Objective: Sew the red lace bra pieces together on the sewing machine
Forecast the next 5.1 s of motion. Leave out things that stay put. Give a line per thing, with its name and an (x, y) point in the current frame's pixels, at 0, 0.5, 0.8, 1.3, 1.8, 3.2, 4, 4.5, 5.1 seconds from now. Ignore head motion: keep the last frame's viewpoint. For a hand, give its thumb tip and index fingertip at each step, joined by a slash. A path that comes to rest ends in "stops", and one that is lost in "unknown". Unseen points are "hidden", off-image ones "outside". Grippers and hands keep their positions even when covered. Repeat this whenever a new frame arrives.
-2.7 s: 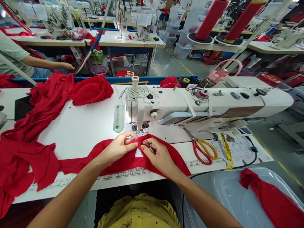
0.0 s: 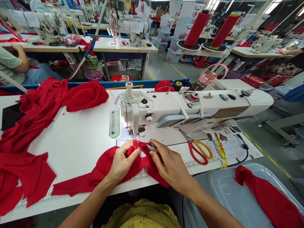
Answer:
red lace bra: (135, 165) (137, 166) (136, 167) (136, 167) (138, 167) (130, 161) (132, 158) (129, 156) (129, 157)
small thread snips: (152, 148) (146, 153) (145, 153) (144, 152) (153, 150) (168, 134) stops
left hand: (141, 147)/(140, 151) (141, 149)/(137, 156) (141, 149)/(137, 156) (141, 149)/(132, 157) (142, 150)/(139, 157) (117, 160)/(119, 149) (130, 158)/(136, 150) (130, 156)/(122, 140) (129, 156)/(121, 139)
right hand: (151, 154)/(148, 142) (149, 157)/(147, 148) (153, 158)/(148, 148) (156, 158)/(148, 148) (146, 150)/(149, 155) (147, 157)/(140, 150) (136, 159)/(134, 146) (137, 159)/(135, 140) (137, 160)/(134, 140)

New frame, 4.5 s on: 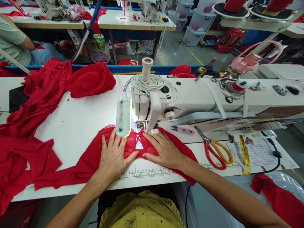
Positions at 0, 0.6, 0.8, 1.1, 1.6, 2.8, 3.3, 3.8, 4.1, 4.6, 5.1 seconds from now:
left hand: (136, 152)/(128, 133) (136, 151)/(127, 132) (136, 151)/(127, 132) (136, 152)/(127, 132) (137, 147)/(136, 134) stops

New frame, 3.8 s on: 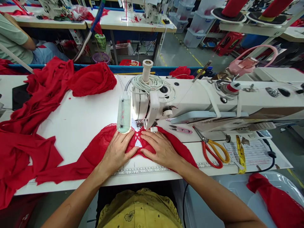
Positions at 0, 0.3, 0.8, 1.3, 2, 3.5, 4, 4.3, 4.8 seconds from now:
left hand: (137, 146)/(136, 131) (137, 146)/(136, 131) (137, 146)/(137, 131) (137, 146)/(137, 131) (133, 146)/(135, 141) (134, 139)/(131, 142) (131, 138)/(131, 143) (135, 139)/(132, 142) (132, 139)/(130, 144)
right hand: (141, 150)/(139, 136) (141, 150)/(140, 136) (141, 150)/(139, 136) (141, 150)/(139, 136) (144, 149)/(139, 146) (141, 146)/(137, 142) stops

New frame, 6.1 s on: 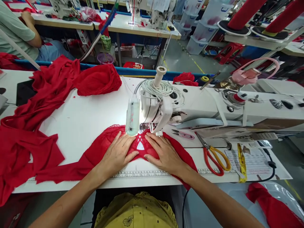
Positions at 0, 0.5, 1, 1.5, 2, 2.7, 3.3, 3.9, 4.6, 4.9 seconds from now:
small thread snips: (184, 134) (184, 134) (184, 134) (179, 131) (144, 144) (142, 145) stops
left hand: (138, 151)/(138, 137) (138, 151)/(138, 136) (135, 154)/(139, 144) (136, 158)/(138, 150) (137, 158)/(139, 150) (137, 157)/(138, 150) (137, 157)/(137, 150) (134, 152)/(137, 148) (134, 142)/(133, 147) (134, 141)/(133, 146)
right hand: (146, 155)/(145, 136) (145, 155)/(145, 136) (181, 138)/(173, 132) (186, 135)/(181, 132) (143, 148)/(150, 149) (142, 146)/(149, 150) stops

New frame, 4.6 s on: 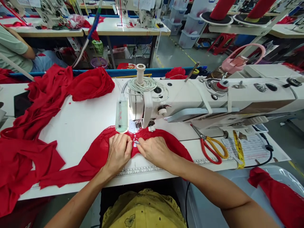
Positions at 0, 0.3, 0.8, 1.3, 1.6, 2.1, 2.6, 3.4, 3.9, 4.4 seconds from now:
small thread snips: (137, 143) (138, 143) (138, 144) (137, 142) (137, 142) (136, 142) (137, 141) (138, 151) (142, 152) (147, 150)
left hand: (130, 140)/(130, 145) (130, 140)/(130, 145) (130, 140)/(130, 145) (130, 140)/(130, 145) (129, 140)/(129, 145) (130, 140)/(129, 145) (129, 140)/(129, 144) (130, 139)/(129, 144) (132, 147)/(136, 144) (135, 150)/(136, 137)
right hand: (140, 144)/(143, 146) (140, 144)/(145, 147) (141, 144)/(145, 147) (139, 143)/(143, 146) (140, 143)/(144, 146) (139, 143)/(143, 145) (138, 143)/(144, 145) (142, 147)/(134, 142) (149, 146)/(138, 139) (152, 145)/(140, 138)

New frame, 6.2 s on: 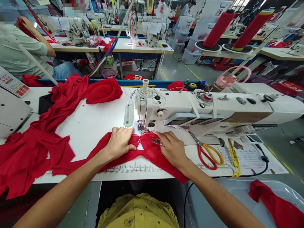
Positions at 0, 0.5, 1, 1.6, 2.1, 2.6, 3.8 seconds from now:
red lace bra: (137, 153) (125, 176) (123, 175) (126, 168) (125, 168) (124, 161) (128, 166)
small thread snips: (158, 142) (155, 166) (144, 156) (146, 151) (143, 150) (147, 147) (142, 148)
left hand: (136, 143)/(134, 134) (126, 151)/(123, 153) (116, 154)/(120, 153) (129, 151)/(130, 155) (127, 151)/(126, 156) (105, 136)/(110, 133) (136, 148)/(135, 151)
right hand: (165, 142)/(155, 133) (143, 164)/(136, 161) (132, 160)/(132, 154) (134, 155)/(133, 155) (133, 155)/(134, 156) (137, 151)/(137, 150) (141, 151)/(142, 145)

